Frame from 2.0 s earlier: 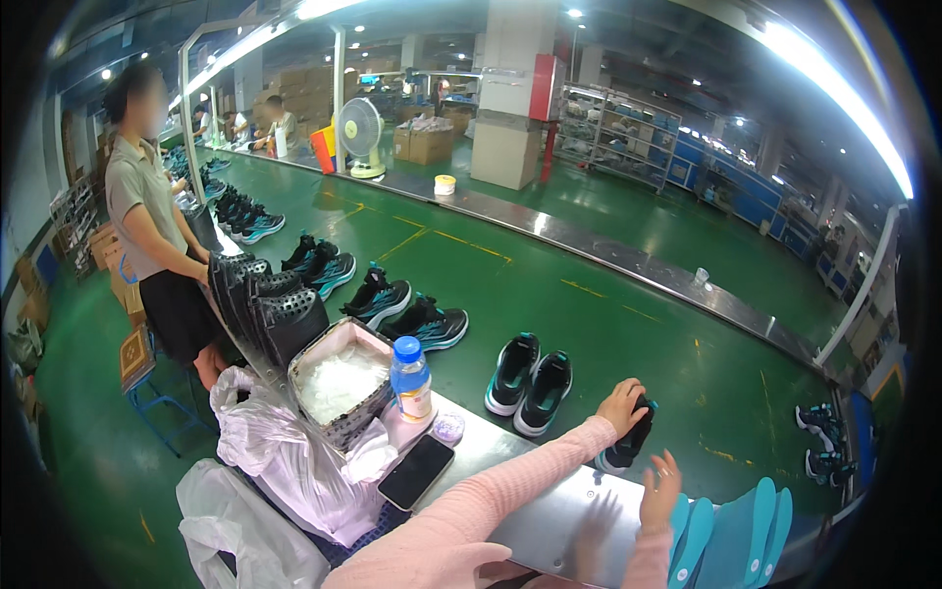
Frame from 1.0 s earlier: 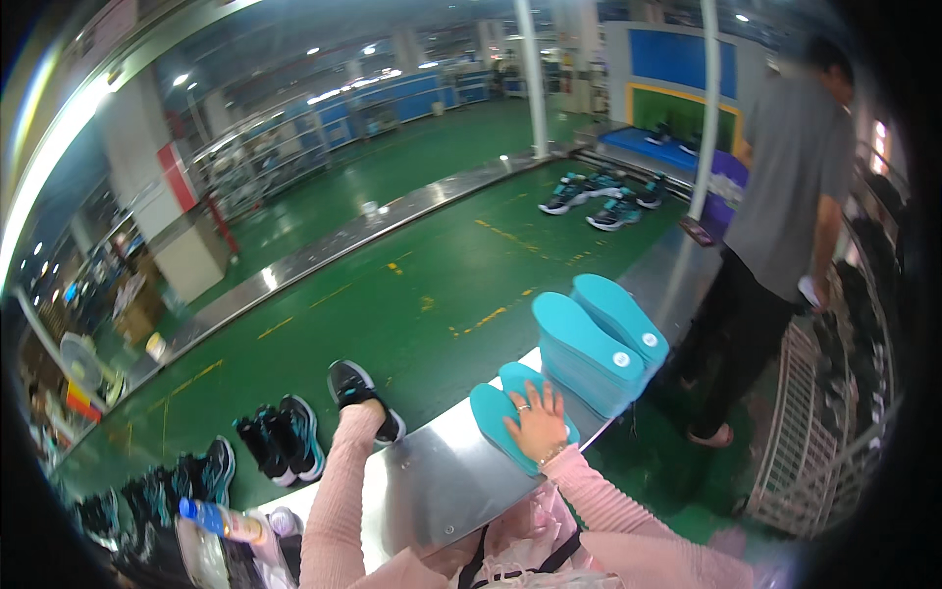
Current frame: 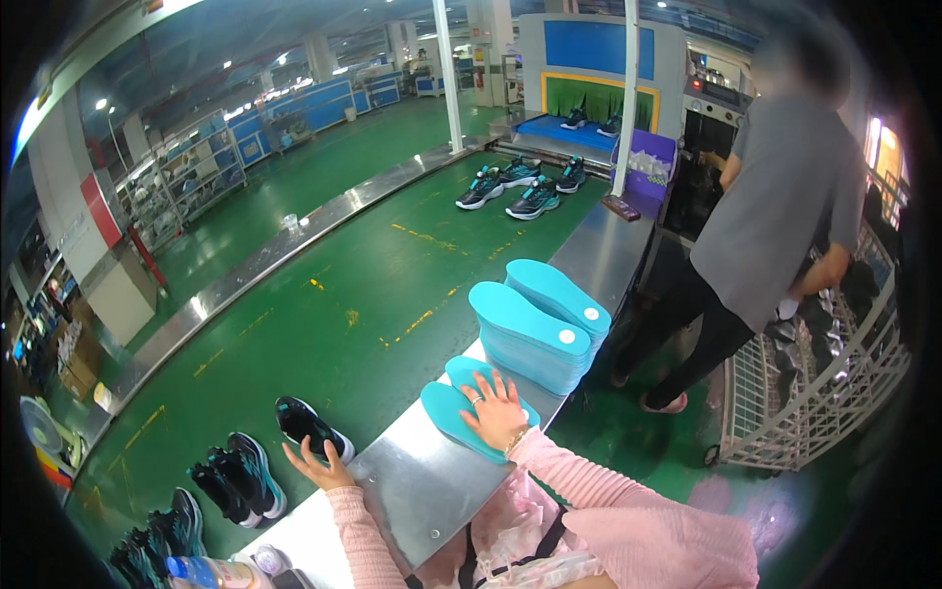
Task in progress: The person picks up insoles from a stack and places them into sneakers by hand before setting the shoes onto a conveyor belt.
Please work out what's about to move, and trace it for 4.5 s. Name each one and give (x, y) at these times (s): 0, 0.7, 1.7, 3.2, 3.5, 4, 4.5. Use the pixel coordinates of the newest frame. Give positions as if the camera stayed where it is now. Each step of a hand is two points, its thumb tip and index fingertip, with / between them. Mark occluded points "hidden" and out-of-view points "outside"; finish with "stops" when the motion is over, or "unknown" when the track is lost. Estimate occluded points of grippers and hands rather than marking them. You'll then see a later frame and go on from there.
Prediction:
black and teal sneaker: (312, 430) (305, 414) (298, 413) (258, 447) stops
black and teal sneaker: hidden (486, 232) (357, 363) (337, 418) (333, 414) (324, 429) (314, 425)
teal insole: hidden (490, 394) (490, 394) (447, 373) (359, 412) hidden hidden
left hand: (325, 445)/(307, 441) (347, 445)/(328, 438) (343, 448)/(326, 441) (314, 398)/(292, 379) (306, 390)/(295, 385) (312, 404)/(302, 399) (309, 415)/(298, 409)
right hand: (465, 413)/(466, 387) (410, 293)/(424, 280) (363, 372)/(373, 369) (455, 385)/(464, 381) (358, 418)/(362, 417) (323, 418)/(328, 417) (314, 436)/(312, 425)

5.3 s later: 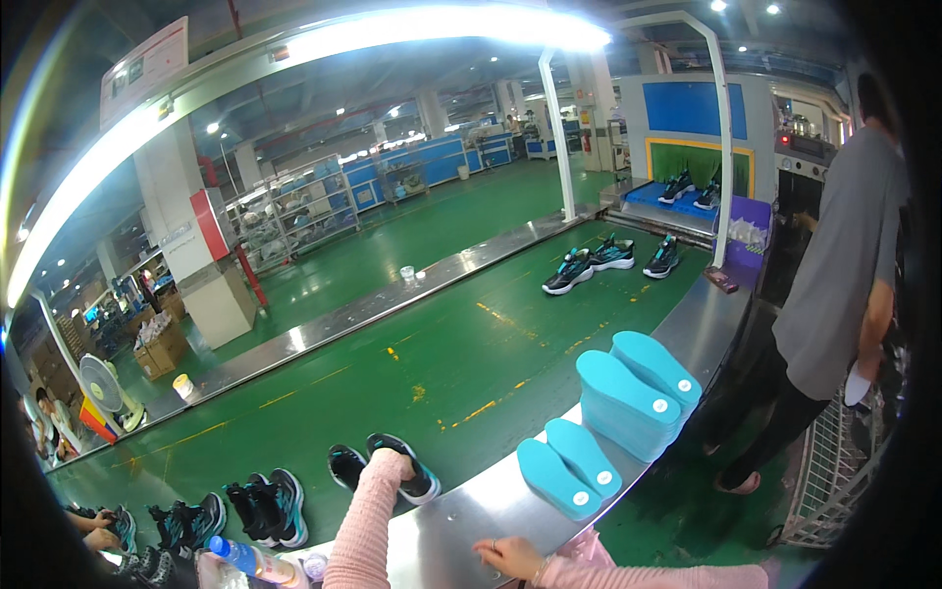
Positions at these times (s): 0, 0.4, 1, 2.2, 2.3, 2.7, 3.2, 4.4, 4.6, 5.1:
black and teal sneaker: (406, 467) (405, 466) (384, 470) (372, 477) (370, 478) (358, 484) (327, 490) stops
black and teal sneaker: hidden hidden (605, 316) (482, 399) (456, 429) (421, 452) (424, 455) (406, 463) (396, 463) (391, 458)
teal insole: (556, 477) (556, 477) (556, 477) (556, 477) (556, 477) (556, 477) (546, 475) (391, 458) hidden hidden
left hand: (409, 477)/(403, 466) (402, 479)/(399, 470) (370, 480)/(369, 470) (345, 473)/(345, 475) (337, 464)/(338, 465) (343, 464)/(339, 463) (267, 512)/(272, 515) (390, 438)/(389, 443) (392, 450)/(384, 441) (382, 451)/(383, 443)
right hand: (482, 550)/(476, 544) (480, 547)/(473, 545) (578, 383)/(571, 379) (480, 406)/(477, 402) (443, 434)/(443, 429) (462, 477)/(444, 458) (545, 510)/(542, 477) (430, 458)/(435, 457) (403, 464)/(408, 463) (390, 466)/(392, 461)

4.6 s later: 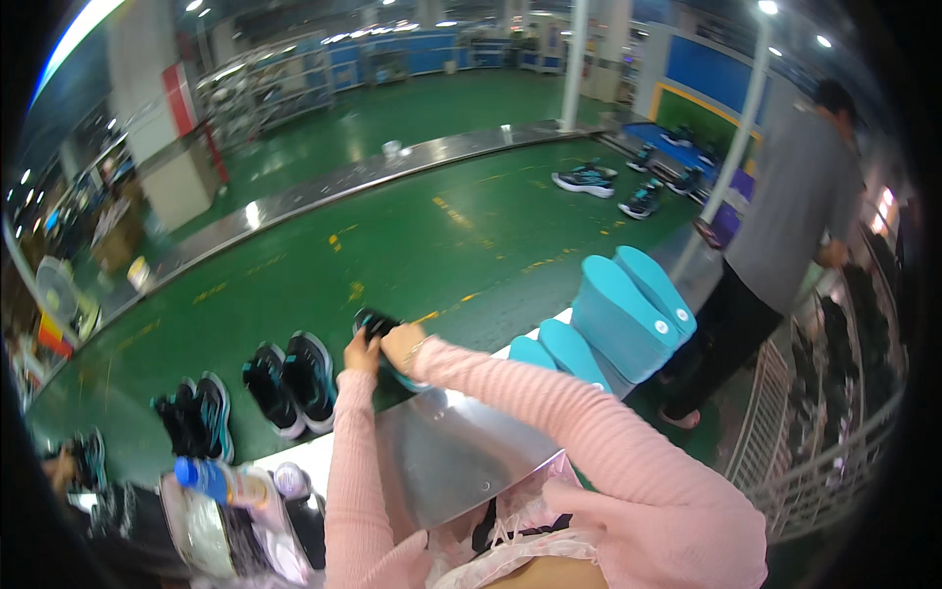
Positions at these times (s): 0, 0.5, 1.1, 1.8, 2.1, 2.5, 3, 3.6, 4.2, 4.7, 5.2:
black and teal sneaker: (389, 350) (383, 344) (410, 346) (390, 351) (390, 354) (434, 325) (417, 331) (378, 359) stops
black and teal sneaker: hidden hidden hidden (584, 239) (584, 239) (571, 247) (496, 287) (421, 332) (407, 343) (410, 343) (388, 349)
teal insole: hidden (587, 350) (587, 350) (587, 350) (587, 350) (587, 350) (587, 350) (587, 350) (575, 357) (475, 353) hidden
left hand: (375, 336)/(365, 325) (365, 337)/(365, 327) (382, 341)/(379, 336) (369, 371)/(357, 366) (375, 379)/(369, 370) (408, 374)/(396, 360) (411, 382)/(404, 366) (433, 376)/(416, 346) (401, 366)/(390, 344) (387, 320)/(373, 301) (380, 335)/(365, 308)
right hand: (390, 352)/(394, 352) (372, 354)/(372, 349) (543, 374)/(556, 351) (544, 375)/(554, 354) (562, 330)/(562, 313) (548, 265)/(551, 257) (488, 290)/(483, 287) (557, 349)/(558, 325) (552, 374)/(563, 339) (463, 346)/(467, 350) (379, 348)/(385, 348)

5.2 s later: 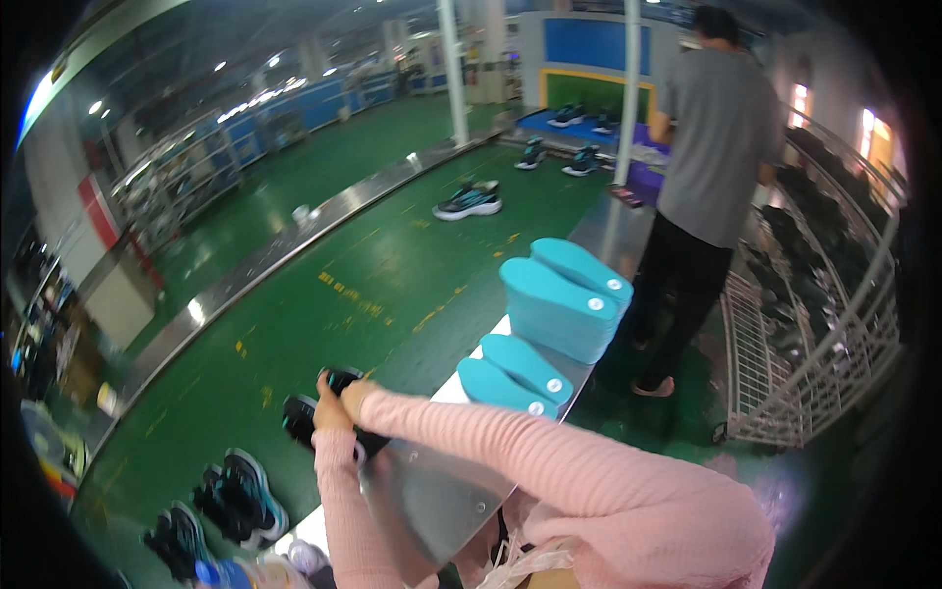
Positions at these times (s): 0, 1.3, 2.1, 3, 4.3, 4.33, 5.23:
black and teal sneaker: (355, 405) (355, 413) (330, 428) (309, 447) stops
black and teal sneaker: hidden hidden hidden hidden (585, 184) (585, 184) (481, 249)
left hand: (342, 394)/(320, 372) (352, 430)/(342, 417) (314, 436)/(308, 433) (346, 417)/(328, 397) (403, 417)/(402, 415) stops
right hand: (345, 406)/(352, 405) (457, 495)/(452, 491) (464, 505)/(455, 500) (466, 503)/(460, 497) (473, 498)/(461, 486) (472, 497)/(461, 486) (483, 253)/(483, 247)

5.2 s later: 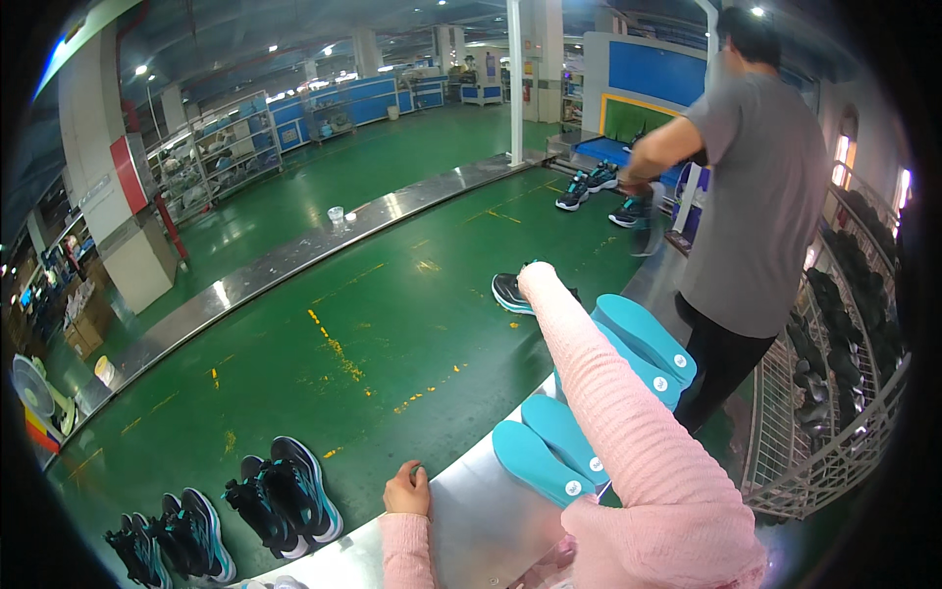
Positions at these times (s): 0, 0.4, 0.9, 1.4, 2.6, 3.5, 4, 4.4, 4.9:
black and teal sneaker: (523, 293) (414, 395) (368, 421) (398, 431) (359, 419) (357, 432) (350, 444) (342, 444) (347, 452)
teal insole: (542, 464) (542, 464) (542, 464) (529, 436) hidden hidden hidden hidden hidden
left hand: (419, 471)/(415, 465) (436, 460)/(404, 432) (418, 443)/(396, 417) (401, 431)/(393, 434) (352, 423)/(354, 410) (366, 446)/(357, 442) (362, 468)/(353, 462) (341, 458)/(334, 450) (333, 429)/(319, 401)
right hand: (523, 295)/(522, 287) (424, 388)/(422, 388) (532, 461)/(525, 423) (542, 455)/(537, 427) (369, 447)/(367, 438) (460, 547)/(453, 541) (456, 545)/(447, 540) (459, 548)/(451, 542) (478, 539)/(467, 536)

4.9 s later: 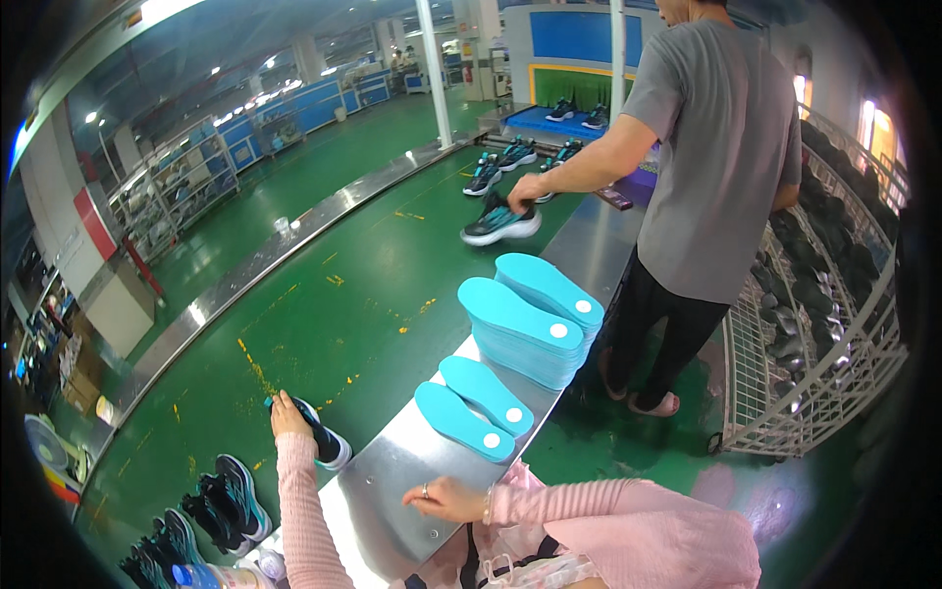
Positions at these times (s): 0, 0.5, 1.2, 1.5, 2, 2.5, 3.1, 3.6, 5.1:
black and teal sneaker: (313, 433) (323, 436) (330, 440) (325, 432) (323, 430) (294, 444) stops
black and teal sneaker: (500, 222) (468, 248) (422, 291) (321, 413) (335, 411) (335, 411) (335, 411) (333, 413) (324, 423)
teal insole: (486, 393) (486, 393) (486, 393) (486, 393) (486, 393) (485, 381) (370, 405) (335, 416) hidden
left hand: (297, 413)/(282, 388) (301, 419)/(284, 401) (303, 421)/(293, 406) (298, 417)/(290, 411) (304, 409)/(302, 406) (182, 477)/(184, 476) outside (311, 403)/(292, 388) (342, 429)/(340, 426)
right hand: (419, 498)/(411, 496) (471, 250)/(471, 248) (416, 300)/(420, 302) (366, 436)/(358, 429) (515, 380)/(519, 351) (491, 412)/(498, 372) (381, 393)/(382, 398) (330, 416)/(340, 406) (445, 486)/(437, 490)

